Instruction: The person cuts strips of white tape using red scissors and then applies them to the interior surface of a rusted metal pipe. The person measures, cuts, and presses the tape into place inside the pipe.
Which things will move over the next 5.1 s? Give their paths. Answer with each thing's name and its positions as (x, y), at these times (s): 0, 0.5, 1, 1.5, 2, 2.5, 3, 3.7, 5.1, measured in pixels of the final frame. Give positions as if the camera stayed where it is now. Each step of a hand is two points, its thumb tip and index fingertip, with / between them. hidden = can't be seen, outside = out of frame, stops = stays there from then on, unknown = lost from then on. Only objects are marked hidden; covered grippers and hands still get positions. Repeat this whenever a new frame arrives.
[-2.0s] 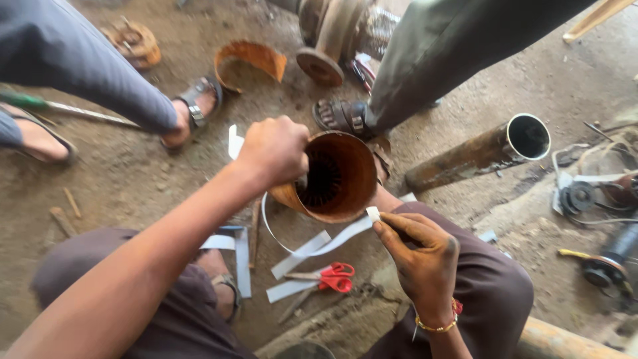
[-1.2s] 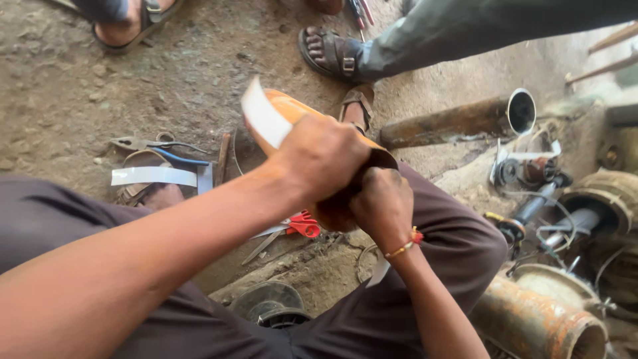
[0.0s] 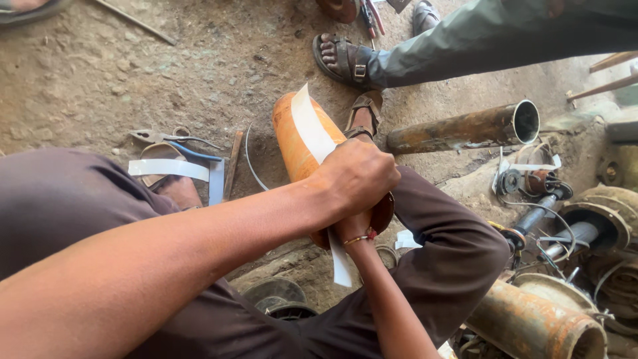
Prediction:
rusty orange metal pipe: (325, 164) (321, 169) (323, 171) (330, 176) (330, 173) (328, 175) (331, 176) stops
white tape strip: (315, 134) (313, 141) (316, 145) (321, 150) (320, 145) (322, 151) (318, 150) (317, 142) (314, 143)
left hand: (374, 181)/(371, 179) (375, 187)/(372, 188) (371, 192)/(369, 194) (373, 198)/(371, 198) (376, 196)/(374, 197) (374, 205)/(372, 204) (361, 207)/(365, 202) (354, 200)/(358, 195) (353, 204)/(356, 197)

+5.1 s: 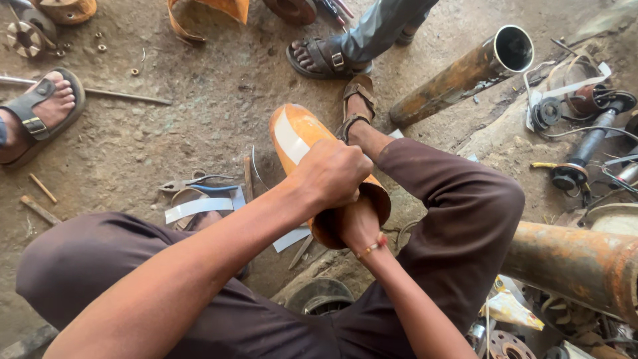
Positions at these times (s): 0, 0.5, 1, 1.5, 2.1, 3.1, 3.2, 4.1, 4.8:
left hand: (348, 187)/(350, 179) (348, 184)/(351, 177) (344, 182)/(344, 175) (342, 185)/(346, 176) (344, 183)/(346, 175) (342, 187)/(345, 177) (341, 186)/(344, 176) (341, 178)/(345, 172) (348, 173)/(354, 164)
right hand: (339, 212)/(342, 215) (335, 211)/(341, 214) (341, 211)/(344, 214) (336, 207)/(340, 208) (332, 206)/(334, 206) (346, 206)/(347, 203) (346, 206)/(347, 204) (356, 217)/(356, 212) (353, 201)/(351, 200)

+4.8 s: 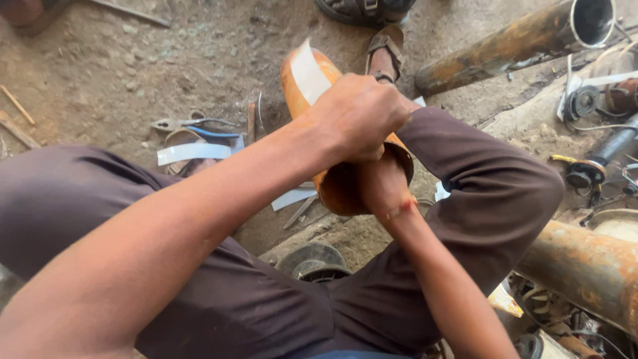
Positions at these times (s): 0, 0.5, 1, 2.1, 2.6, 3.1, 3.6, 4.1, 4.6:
rusty orange metal pipe: (341, 130) (339, 130) (343, 129) (347, 133) (360, 114) (340, 99) (346, 77) (323, 33) (329, 42)
white tape strip: (312, 82) (313, 76) (309, 70) (282, 45) (345, 96) (334, 95) (330, 82) (299, 55) (304, 67)
left hand: (371, 137)/(380, 128) (370, 131)/(380, 118) (370, 128)/(378, 118) (349, 102)/(348, 90) (389, 75)/(341, 77) (372, 71)/(349, 64) (372, 52)/(332, 56) (330, 5)/(297, 20) (342, 9)/(309, 28)
right hand: (364, 169)/(362, 167) (364, 154)/(362, 149) (358, 150)/(358, 147) (398, 140)/(421, 138) (402, 86)/(402, 81) (362, 58)/(377, 49) (403, 68)/(414, 64) (326, 43)/(332, 44) (317, 61)/(324, 53)

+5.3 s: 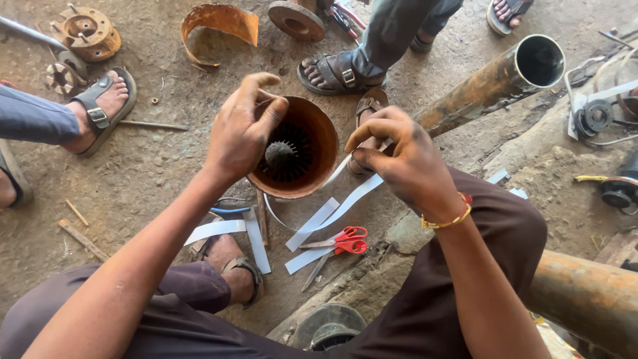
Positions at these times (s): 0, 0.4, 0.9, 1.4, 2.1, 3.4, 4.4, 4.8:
rusty orange metal pipe: (289, 148) (297, 154) (293, 147) (297, 150) (299, 151) (306, 157) stops
white tape strip: (341, 168) (348, 161) (339, 143) (344, 146) (352, 140) (361, 151) (364, 156) (356, 150)
left hand: (283, 101)/(274, 82) (299, 115)/(287, 101) (297, 113)/(279, 98) (302, 120)/(283, 102) (301, 121)/(286, 102) (312, 127)/(294, 109) (319, 127)/(296, 110) (319, 125)/(295, 111)
right hand: (355, 155)/(354, 147) (335, 156)/(332, 142) (336, 158)/(332, 117) (348, 159)/(344, 133) (344, 155)/(353, 132) (348, 155)/(355, 132) (355, 152)/(356, 139) (356, 149)/(358, 139)

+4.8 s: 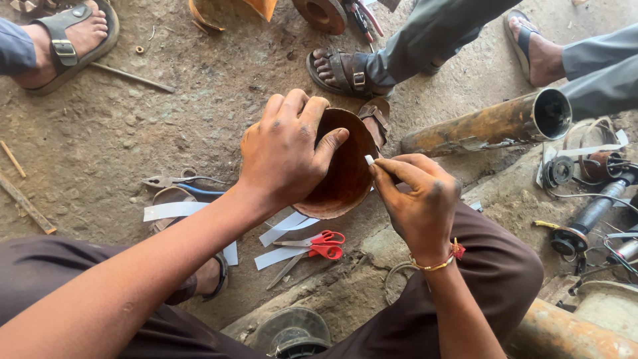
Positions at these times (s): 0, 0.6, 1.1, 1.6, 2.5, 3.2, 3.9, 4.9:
rusty orange metal pipe: (319, 164) (313, 171) (303, 175) (300, 180) (304, 191) (303, 194) (300, 192) (304, 201)
white tape strip: (376, 168) (361, 191) (396, 283) (386, 263) (374, 260) (377, 266) (365, 256) hidden
left hand: (346, 133)/(322, 112) (312, 141)/(335, 117) (329, 153)/(349, 139) (338, 166)/(348, 160) (343, 180)/(350, 174) (343, 180)/(352, 176) (340, 181)/(353, 173) (352, 205)/(361, 193)
right hand: (376, 167)/(381, 156) (359, 187)/(363, 178) (343, 197)/(340, 194) (341, 181)/(344, 179) (316, 176)/(322, 157) (317, 181)/(323, 158) (330, 197)/(338, 184) (321, 223)/(328, 210)

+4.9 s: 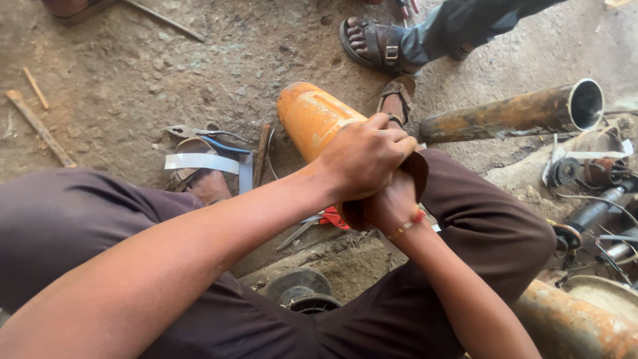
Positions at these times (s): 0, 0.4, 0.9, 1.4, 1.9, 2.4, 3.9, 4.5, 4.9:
left hand: (397, 160)/(407, 149) (398, 162)/(404, 153) (399, 156)/(405, 147) (398, 155)/(402, 148) (391, 151)/(400, 144) (386, 150)/(399, 145) (393, 150)/(398, 143) (388, 141)/(397, 136) (389, 140)/(395, 137)
right hand: (351, 182)/(358, 171) (349, 179)/(356, 166) (357, 178)/(360, 163) (362, 181)/(368, 172) (363, 184)/(374, 184) (400, 187)/(402, 185) (361, 165)/(358, 148) (378, 167)/(381, 168) (365, 157)/(367, 145)

